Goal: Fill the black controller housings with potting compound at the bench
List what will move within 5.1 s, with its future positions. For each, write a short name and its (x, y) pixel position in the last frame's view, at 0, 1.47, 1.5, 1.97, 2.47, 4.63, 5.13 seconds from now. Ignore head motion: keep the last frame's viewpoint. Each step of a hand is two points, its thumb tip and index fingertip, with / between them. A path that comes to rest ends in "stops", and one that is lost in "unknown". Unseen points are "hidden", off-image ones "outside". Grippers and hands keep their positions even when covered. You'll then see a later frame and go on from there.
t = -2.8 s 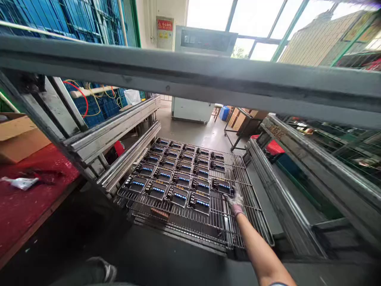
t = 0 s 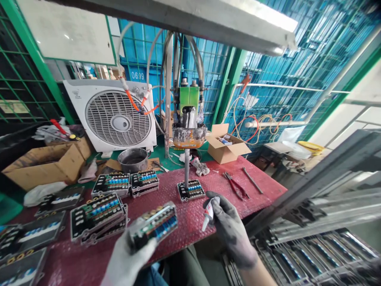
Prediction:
controller housing with blue capacitors: (154, 226) (179, 249) (179, 249) (179, 249) (180, 250) hidden (164, 264)
small white sealant tube: (209, 213) (193, 249) (193, 249) (203, 251) (212, 249) (186, 275) (192, 268)
left hand: (154, 232)/(150, 220) (178, 255)/(177, 237) stops
right hand: (213, 201)/(205, 196) (201, 279)/(193, 259) (202, 278)/(194, 258) (207, 267)/(200, 247) (213, 256)/(208, 239) (187, 285)/(181, 276) (192, 281)/(187, 259)

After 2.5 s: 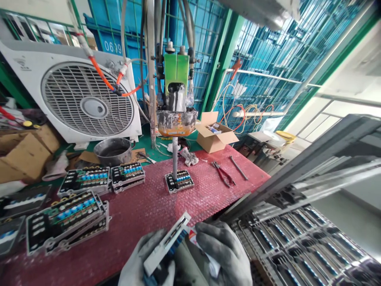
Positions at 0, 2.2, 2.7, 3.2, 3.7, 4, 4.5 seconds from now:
controller housing with blue capacitors: (167, 247) hidden (151, 264) (152, 265) (129, 165) (128, 168) (123, 168)
small white sealant tube: (202, 249) outside (180, 276) (192, 244) (206, 173) (206, 170) hidden
right hand: (204, 258)/(198, 239) outside outside/(173, 267) (201, 236)/(191, 226) (207, 171)/(211, 177) (205, 167)/(206, 170) (163, 144)/(164, 147)

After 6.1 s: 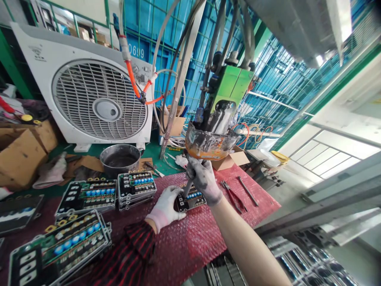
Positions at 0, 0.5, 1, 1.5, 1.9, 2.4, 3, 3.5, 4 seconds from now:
green potting dispenser head with nozzle: (220, 122) (223, 121) (222, 121) (220, 122) (215, 124) stops
left hand: (183, 216)/(184, 193) (183, 216)/(184, 192) (183, 216)/(184, 192) (183, 214)/(183, 194) (183, 214)/(178, 189) (183, 214)/(180, 192) (182, 214)/(178, 186) stops
right hand: (187, 156)/(196, 168) (186, 156)/(198, 169) (186, 158)/(197, 168) (185, 155)/(196, 164) (184, 154)/(191, 160) (187, 154)/(195, 158) (189, 155)/(198, 159) (192, 156)/(198, 158) (191, 154)/(198, 155)

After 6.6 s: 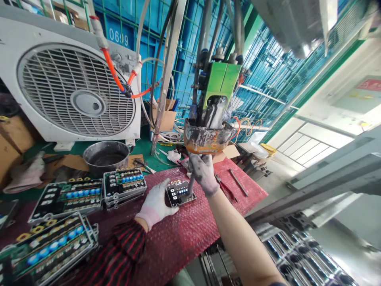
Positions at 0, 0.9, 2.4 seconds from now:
controller housing with blue capacitors: (124, 182) (124, 182) (184, 195)
controller housing with blue capacitors: (180, 193) (184, 201) hidden
green potting dispenser head with nozzle: (214, 118) (218, 108) (192, 115)
left hand: (176, 208)/(169, 180) (178, 218)/(175, 185) (179, 210)/(170, 180)
right hand: (185, 150)/(196, 156) (189, 147)/(198, 157) (174, 150)/(183, 153)

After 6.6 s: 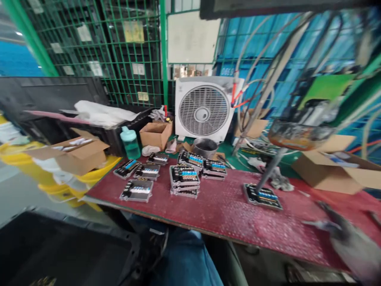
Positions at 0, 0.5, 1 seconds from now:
small white sealant tube: hidden (306, 232) (302, 224)

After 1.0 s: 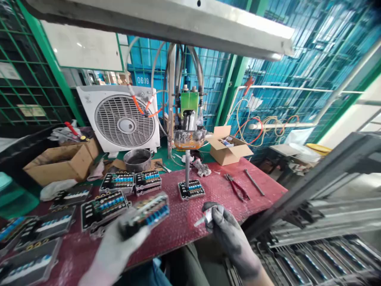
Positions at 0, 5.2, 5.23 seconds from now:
controller housing with blue capacitors: (145, 215) (165, 249) (165, 248)
small white sealant tube: (207, 217) (188, 241) (191, 239)
left hand: (151, 223)/(147, 212) (164, 220)/(181, 231) (163, 219)/(181, 230)
right hand: (215, 210)/(205, 211) (189, 245)/(184, 228) (194, 237)/(188, 225)

